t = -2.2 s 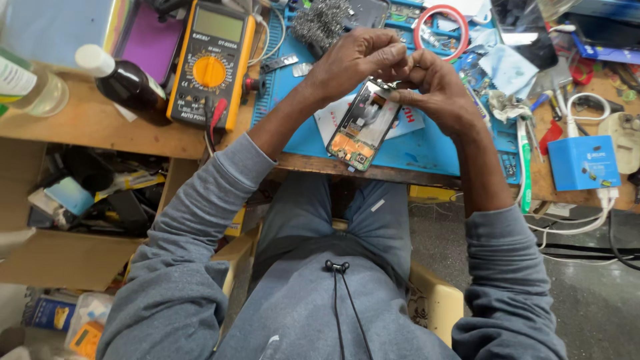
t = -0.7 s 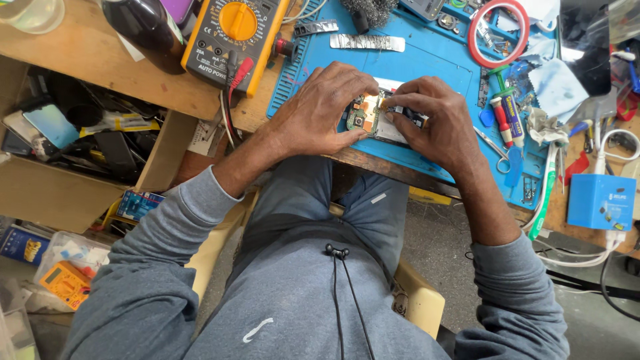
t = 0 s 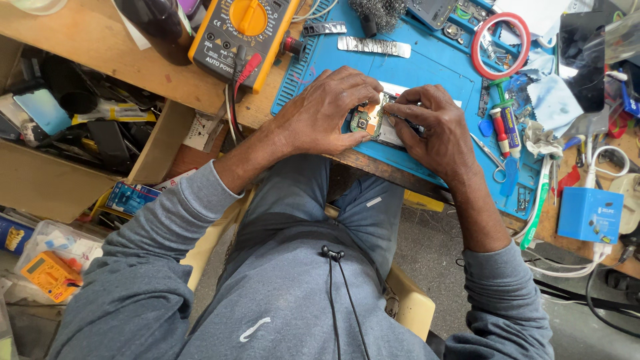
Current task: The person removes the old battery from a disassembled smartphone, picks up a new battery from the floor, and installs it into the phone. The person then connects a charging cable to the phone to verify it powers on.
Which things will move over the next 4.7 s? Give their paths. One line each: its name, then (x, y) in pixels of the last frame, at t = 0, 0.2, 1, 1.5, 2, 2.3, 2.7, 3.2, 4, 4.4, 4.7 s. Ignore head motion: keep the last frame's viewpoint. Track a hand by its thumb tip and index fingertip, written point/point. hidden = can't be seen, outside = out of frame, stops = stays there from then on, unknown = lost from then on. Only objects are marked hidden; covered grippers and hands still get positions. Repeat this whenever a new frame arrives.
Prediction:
disassembled smartphone: (395, 122) (394, 123) (394, 126) (395, 129) (386, 129) (378, 122) (387, 143) (382, 102) (378, 91) (384, 100) (396, 117)
left hand: (366, 137)/(376, 101) (364, 137)/(373, 103) (366, 139)/(374, 105) (365, 140)/(375, 108) (358, 136)/(366, 106) (357, 133)/(363, 106) (353, 117)/(368, 109) (349, 82)/(379, 61) (337, 79)/(369, 54) (352, 96)/(378, 75) (384, 149)/(399, 115)
right hand: (396, 122)/(387, 107) (394, 123)/(385, 109) (396, 125)/(385, 111) (398, 128)/(386, 118) (396, 127)/(378, 112) (385, 126)/(375, 114) (401, 105)/(400, 96) (387, 66)/(390, 54) (383, 67)/(378, 58) (396, 80)/(388, 69) (403, 96)/(399, 89)

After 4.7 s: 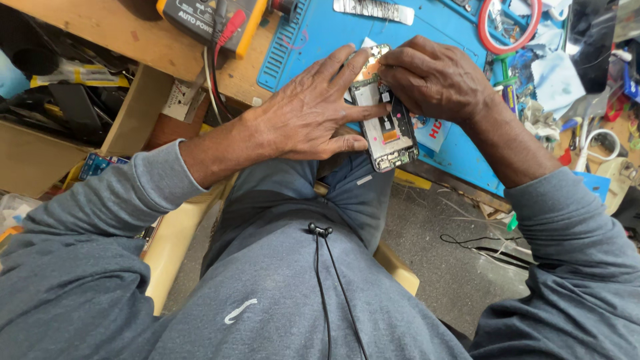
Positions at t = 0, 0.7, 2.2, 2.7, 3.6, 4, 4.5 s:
disassembled smartphone: (383, 110) (391, 102) (398, 119) (400, 133) (447, 101) (441, 114) (438, 123)
left hand: (368, 147)/(387, 108) (376, 132)/(397, 74) (373, 109)/(397, 74) (377, 146)/(400, 90) (405, 123)/(421, 71) (395, 125)/(417, 84) (395, 131)/(422, 90)
right hand: (393, 85)/(389, 77) (369, 168)/(395, 116) (365, 138)/(395, 89) (376, 200)/(406, 157) (392, 126)/(433, 85) (398, 133)/(429, 92) (406, 134)/(423, 98)

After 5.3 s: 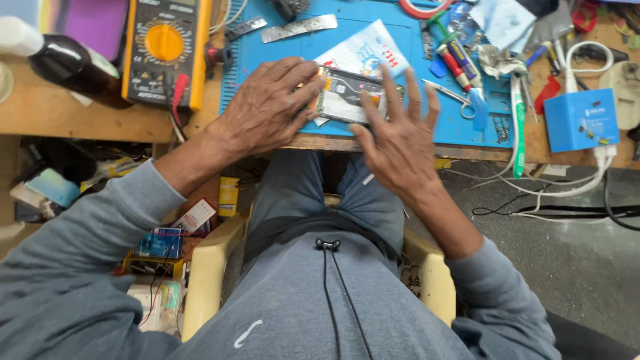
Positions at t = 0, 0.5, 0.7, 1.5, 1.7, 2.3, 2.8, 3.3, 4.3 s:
disassembled smartphone: (353, 97) (344, 96) (340, 85) (327, 94) (336, 87) (339, 75) (349, 74) (346, 86) (346, 93)
flat white packet with red and blue print: (355, 68) (355, 68) (355, 68) (344, 75) (350, 96) (349, 87) stops
left hand: (314, 114)/(321, 81) (309, 118)/(306, 79) (312, 116)/(307, 75) (302, 120)/(290, 71) (308, 112)/(299, 61) (310, 107)/(313, 66) (310, 100)/(314, 63) (311, 111)/(311, 73) (298, 124)/(293, 59)
right hand: (352, 126)/(366, 95) (375, 128)/(398, 68) (387, 67)/(392, 15) (359, 131)/(338, 30) (367, 137)/(376, 43) (330, 132)/(351, 73) (319, 118)/(340, 66) (341, 128)/(368, 85) (387, 126)/(404, 57)

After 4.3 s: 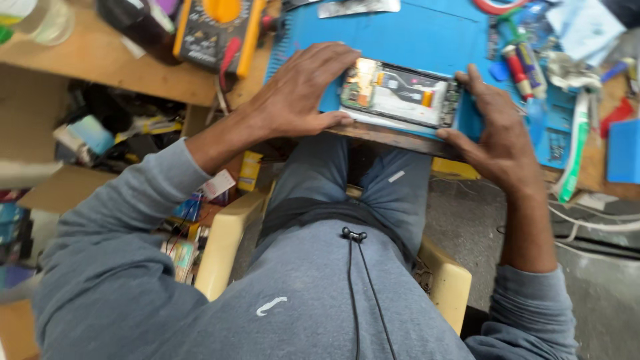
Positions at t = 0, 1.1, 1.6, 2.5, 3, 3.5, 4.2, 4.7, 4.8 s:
disassembled smartphone: (401, 95) (403, 93) (397, 90) (396, 89) (391, 84) (383, 84) stops
left hand: (345, 120)/(353, 51) (349, 118)/(369, 83) (342, 115)/(362, 82) (335, 117)/(355, 85) (343, 88)/(359, 61) (348, 93)/(367, 61) (338, 54)/(332, 1) outside outside
right hand: (437, 137)/(473, 66) (391, 113)/(388, 62) (412, 94)/(410, 37) (403, 63)/(393, 13) (534, 34)/outside outside outside outside outside

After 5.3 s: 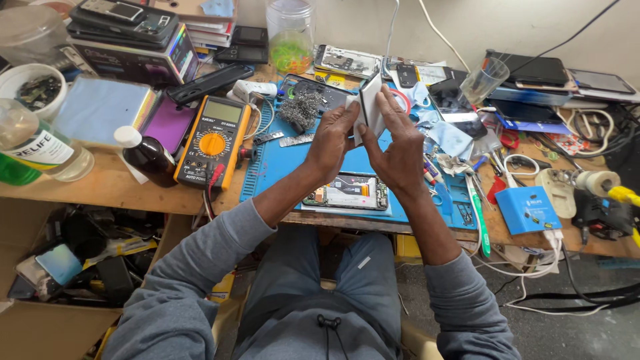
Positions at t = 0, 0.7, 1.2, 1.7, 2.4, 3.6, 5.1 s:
disassembled smartphone: (345, 192) (345, 192) (345, 188) (340, 182) (368, 187) (369, 191) (374, 197)
battery in white wrapper: (366, 108) (343, 111) (330, 134) stops
left hand: (353, 102)/(371, 107) (346, 117)/(345, 116) (369, 190)/(382, 149) (358, 184)/(375, 140) (368, 162)/(376, 144) (364, 151)/(364, 157) (365, 157)/(371, 158)
right hand: (362, 128)/(381, 93) (399, 161)/(399, 152) (397, 194)/(409, 173) (395, 183)/(418, 158) (390, 151)/(397, 127) (375, 152)/(382, 143) (377, 158)/(380, 146)

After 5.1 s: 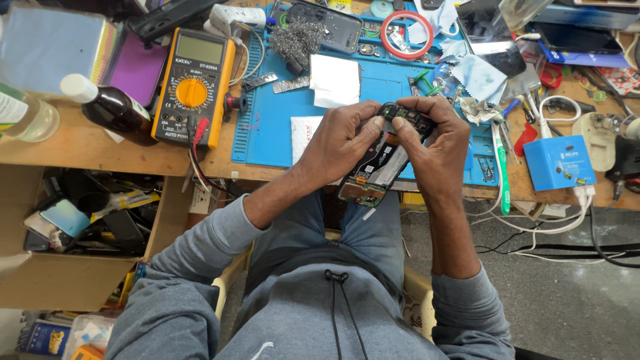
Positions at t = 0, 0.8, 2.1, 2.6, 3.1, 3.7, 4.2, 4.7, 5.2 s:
disassembled smartphone: (385, 156) (380, 161) (380, 164) (390, 172) (387, 163) (374, 170) (374, 178) (368, 177) (343, 160)
left hand: (382, 120)/(388, 121) (381, 123)/(378, 133) (382, 125)/(383, 135) (384, 137)/(395, 134) (374, 134)/(385, 119) (360, 138)/(374, 130) (369, 141)/(375, 140) (366, 142)/(371, 142) (352, 116)/(363, 117)
right hand: (396, 120)/(400, 105) (391, 127)/(397, 115) (391, 130)/(396, 117) (401, 133)/(406, 114) (390, 138)/(382, 122) (385, 137)/(385, 111) (378, 141)/(380, 131) (375, 144)/(377, 137) (375, 140)/(380, 114)

